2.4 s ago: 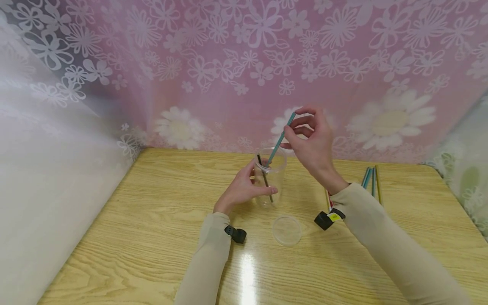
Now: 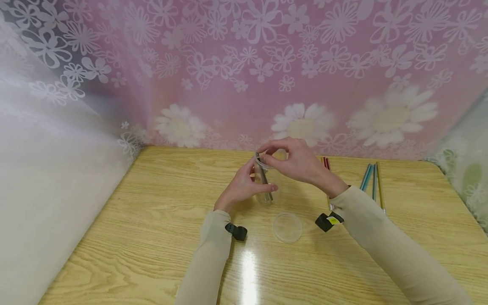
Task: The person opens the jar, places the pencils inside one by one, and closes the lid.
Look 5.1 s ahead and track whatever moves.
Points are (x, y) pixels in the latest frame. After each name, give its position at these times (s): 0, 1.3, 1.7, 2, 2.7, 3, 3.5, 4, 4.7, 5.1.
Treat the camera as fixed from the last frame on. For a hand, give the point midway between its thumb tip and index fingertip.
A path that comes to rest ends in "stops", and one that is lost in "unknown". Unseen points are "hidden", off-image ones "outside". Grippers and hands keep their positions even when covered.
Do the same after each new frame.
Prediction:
right hand: (265, 156) (303, 150) (325, 156) (341, 159) (368, 168) (377, 170) (379, 173) (377, 179) (379, 170) (378, 164)

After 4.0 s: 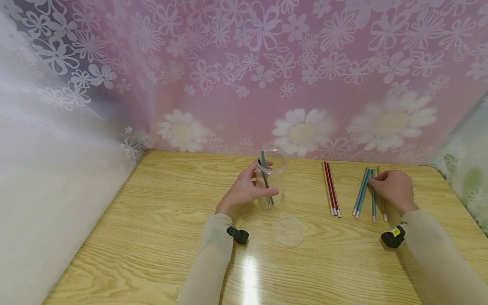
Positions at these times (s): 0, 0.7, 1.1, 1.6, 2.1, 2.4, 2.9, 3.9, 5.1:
teal pencil: (374, 195) (379, 192) (378, 188) (373, 182) (367, 175) (361, 171) (357, 159) (331, 131) (287, 142)
right hand: (377, 182) (379, 173) (378, 167) (385, 158) (386, 151) (383, 145) (386, 137) (365, 110) (307, 122)

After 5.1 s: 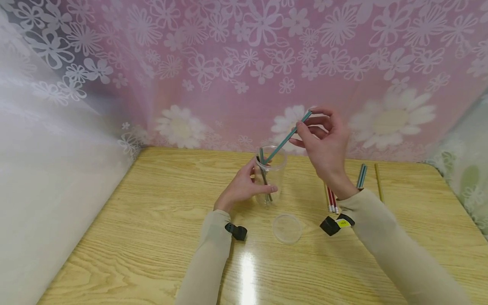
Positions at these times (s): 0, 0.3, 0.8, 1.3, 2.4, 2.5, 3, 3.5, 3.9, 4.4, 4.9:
teal pencil: (287, 139) (282, 142) (276, 151) (269, 164) (265, 175) stops
right hand: (307, 119) (299, 121) (287, 130) (277, 140) (269, 155) (267, 155) (267, 152) (285, 144) (303, 150) (323, 159) (336, 163)

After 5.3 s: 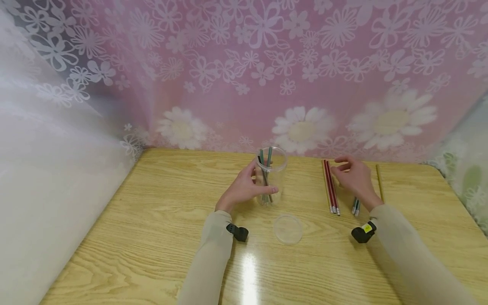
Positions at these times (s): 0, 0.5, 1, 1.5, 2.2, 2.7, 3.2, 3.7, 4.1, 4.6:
red pencil: (332, 187) (332, 187) (336, 188) (340, 188) (344, 179) (345, 167) (346, 153) (343, 136) (325, 132) (305, 138)
right hand: (336, 164) (335, 166) (336, 169) (342, 166) (354, 151) (365, 141) (375, 130) (383, 120) (362, 115) (332, 121)

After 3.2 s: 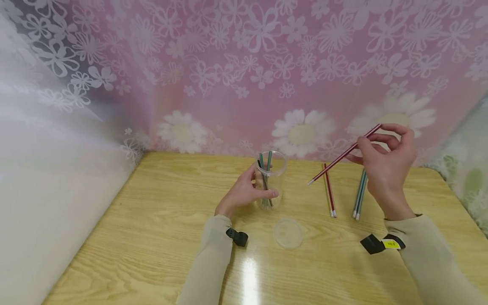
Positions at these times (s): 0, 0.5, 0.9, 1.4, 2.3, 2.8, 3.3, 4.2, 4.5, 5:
red pencil: (345, 154) (344, 140) (326, 136) (305, 141) (288, 149) (279, 153) (271, 165) (268, 173) stops
right hand: (374, 132) (381, 121) (360, 117) (331, 123) (309, 130) (295, 134) (282, 146) (275, 158) (276, 157) (292, 150)

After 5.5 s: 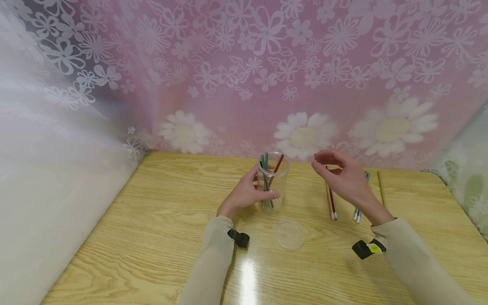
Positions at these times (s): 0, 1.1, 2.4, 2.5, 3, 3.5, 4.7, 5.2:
yellow pencil: (383, 195) (383, 195) (391, 201) (390, 200) (395, 183) (391, 171) (361, 150) (349, 131)
right hand: (318, 160) (364, 183) (393, 189) (394, 188) (401, 168) (405, 155) (379, 133) (373, 113)

